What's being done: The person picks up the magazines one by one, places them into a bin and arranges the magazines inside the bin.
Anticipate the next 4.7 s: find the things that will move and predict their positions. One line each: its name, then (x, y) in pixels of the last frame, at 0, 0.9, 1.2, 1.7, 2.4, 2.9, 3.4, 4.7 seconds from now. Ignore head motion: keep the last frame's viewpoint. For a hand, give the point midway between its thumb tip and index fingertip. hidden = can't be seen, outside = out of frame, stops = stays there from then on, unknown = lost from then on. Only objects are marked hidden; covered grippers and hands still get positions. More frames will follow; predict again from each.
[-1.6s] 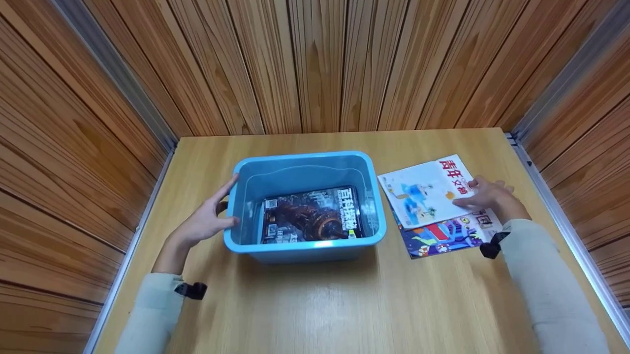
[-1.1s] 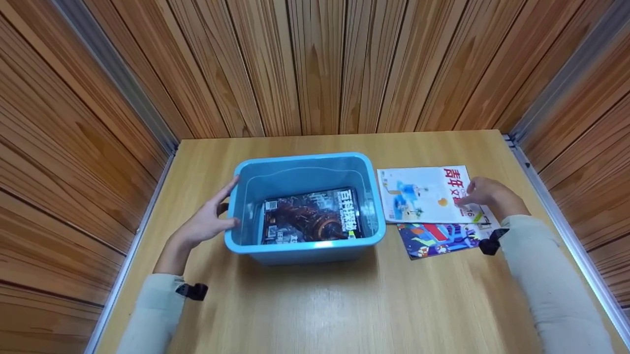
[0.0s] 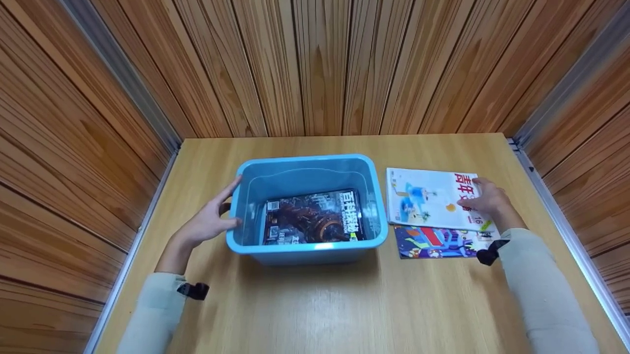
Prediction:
white magazine with red title: (437, 200) (443, 200) (445, 198) (443, 198) (443, 195) (443, 191) (444, 186) (455, 156)
right hand: (472, 190) (480, 189) (483, 186) (479, 190) (477, 183) (478, 182) (477, 180) (497, 150)

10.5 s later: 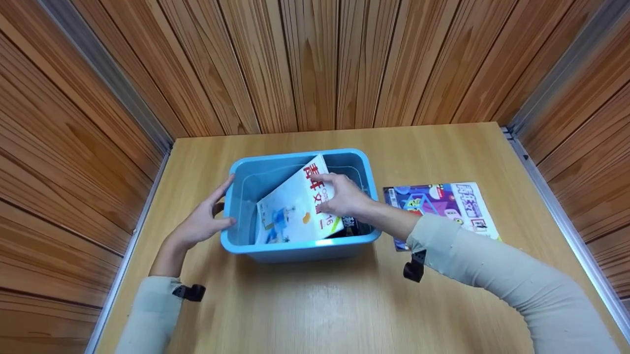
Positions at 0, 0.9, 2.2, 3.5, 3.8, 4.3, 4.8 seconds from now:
right hand: (316, 193) (328, 194) (335, 181) (394, 172) (409, 175) (435, 180) (454, 182)

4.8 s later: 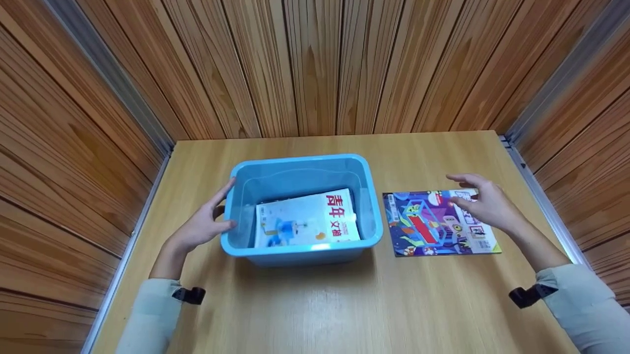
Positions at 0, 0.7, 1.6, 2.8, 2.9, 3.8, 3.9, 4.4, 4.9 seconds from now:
right hand: (453, 189) (458, 185) (460, 207) (458, 212) (458, 213) (459, 213) (460, 213) (460, 211) (468, 208)

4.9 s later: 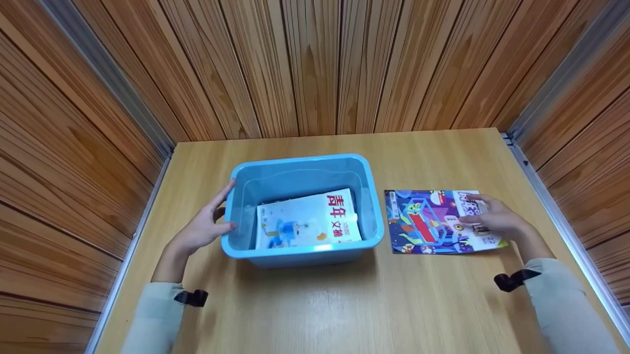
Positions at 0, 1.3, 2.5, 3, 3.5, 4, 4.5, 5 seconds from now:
purple cartoon-cover magazine: (442, 221) (439, 212) (451, 186) (451, 173) stops
left hand: (241, 201) (240, 201) (241, 201) (242, 202) (264, 209) (286, 209) (306, 193) (327, 187)
right hand: (470, 206) (472, 199) (496, 176) (498, 165) (499, 163) (495, 164) (492, 164) (489, 164)

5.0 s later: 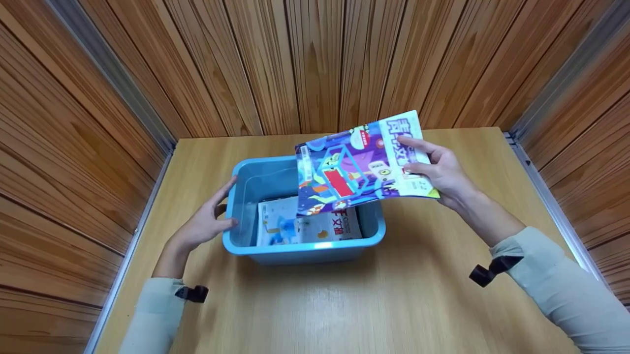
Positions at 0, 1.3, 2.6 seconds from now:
purple cartoon-cover magazine: (363, 166) (304, 197) (308, 213)
right hand: (403, 150) (326, 175) (331, 201)

